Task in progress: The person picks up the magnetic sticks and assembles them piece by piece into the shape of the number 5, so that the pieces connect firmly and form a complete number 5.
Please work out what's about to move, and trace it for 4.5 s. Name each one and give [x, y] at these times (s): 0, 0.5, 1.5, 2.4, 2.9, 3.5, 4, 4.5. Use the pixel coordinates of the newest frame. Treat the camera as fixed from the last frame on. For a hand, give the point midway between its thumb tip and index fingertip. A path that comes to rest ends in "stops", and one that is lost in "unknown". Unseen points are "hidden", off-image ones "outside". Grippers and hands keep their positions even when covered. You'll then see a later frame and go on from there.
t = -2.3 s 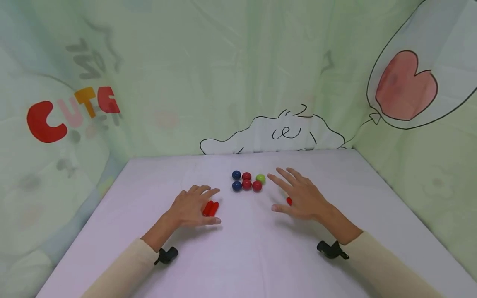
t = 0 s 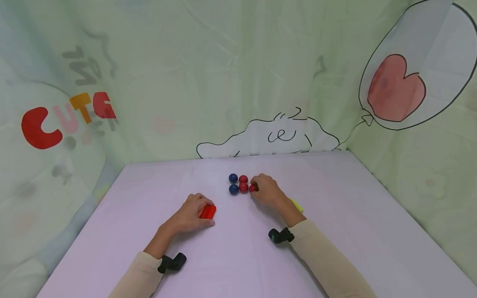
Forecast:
red magnetic ball: [253, 189] [253, 190] [257, 199] [259, 205] stops
red magnetic stick: [212, 212] [214, 211] [213, 202] [228, 202] [241, 205] [248, 207] stops
left hand: [225, 214] [227, 213] [225, 202] [240, 204] [252, 207] [258, 208] [257, 207] [253, 204]
right hand: [262, 188] [261, 189] [264, 198] [267, 206] stops

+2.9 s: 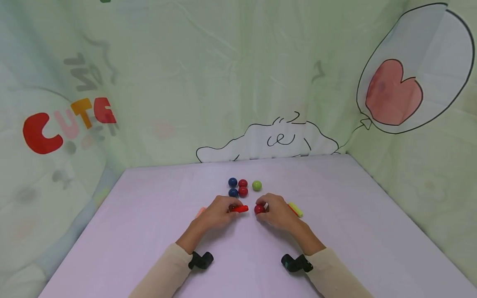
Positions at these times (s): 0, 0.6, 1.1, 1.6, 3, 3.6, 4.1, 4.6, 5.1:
blue magnetic ball: [233, 193] [233, 193] [233, 193] [233, 193] [233, 193] [233, 192] [232, 196] [233, 203] [235, 207]
left hand: [251, 210] [257, 211] [257, 210] [253, 208] [245, 193] [246, 192] [245, 196] [247, 204] [249, 209]

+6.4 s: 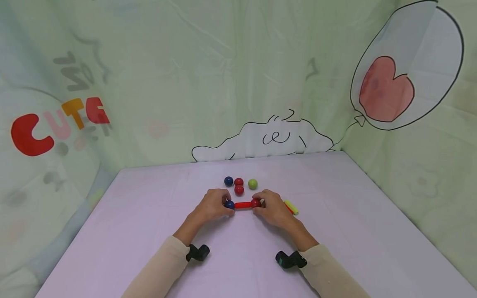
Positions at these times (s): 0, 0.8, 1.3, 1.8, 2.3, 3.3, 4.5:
red magnetic stick: [201, 219] [201, 219] [201, 219] [201, 216] [200, 218] [224, 216] [229, 215]
left hand: [245, 207] [232, 205] [220, 215] [216, 219] [214, 220] [238, 217] [244, 216]

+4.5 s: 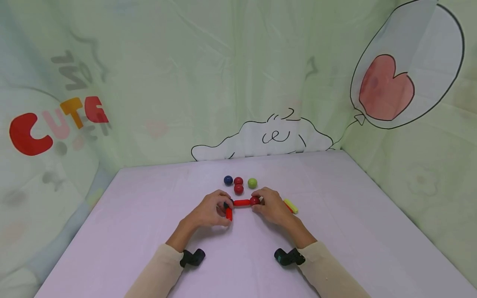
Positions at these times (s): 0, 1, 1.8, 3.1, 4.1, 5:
red magnetic ball: [238, 189] [238, 189] [238, 189] [238, 190] [241, 187] [238, 212]
left hand: [243, 215] [242, 200] stops
right hand: [262, 201] [261, 199] [263, 185] [246, 192] [249, 187] [246, 212]

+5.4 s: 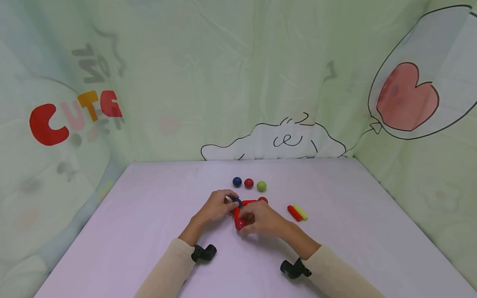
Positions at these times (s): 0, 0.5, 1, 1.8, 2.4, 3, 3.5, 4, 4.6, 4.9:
red magnetic stick: [294, 213] [294, 213] [294, 213] [294, 213] hidden hidden [290, 210] [284, 213] [268, 216] [259, 220]
right hand: [250, 226] [247, 230] [246, 230] [246, 229] [267, 212] [297, 208] [301, 212] [294, 215] [275, 218] [266, 222]

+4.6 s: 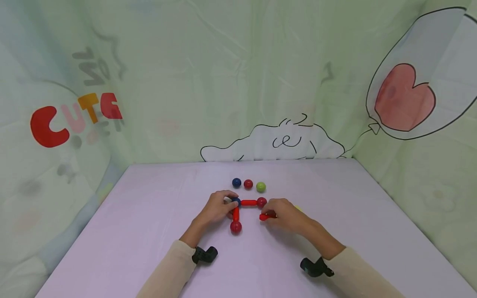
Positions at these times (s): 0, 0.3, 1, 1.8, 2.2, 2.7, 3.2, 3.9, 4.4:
red magnetic stick: [267, 216] [258, 220] [250, 225] stops
right hand: [274, 219] [265, 223] [258, 228] [260, 228] [260, 227] [260, 225] [262, 207] [263, 184] [252, 180]

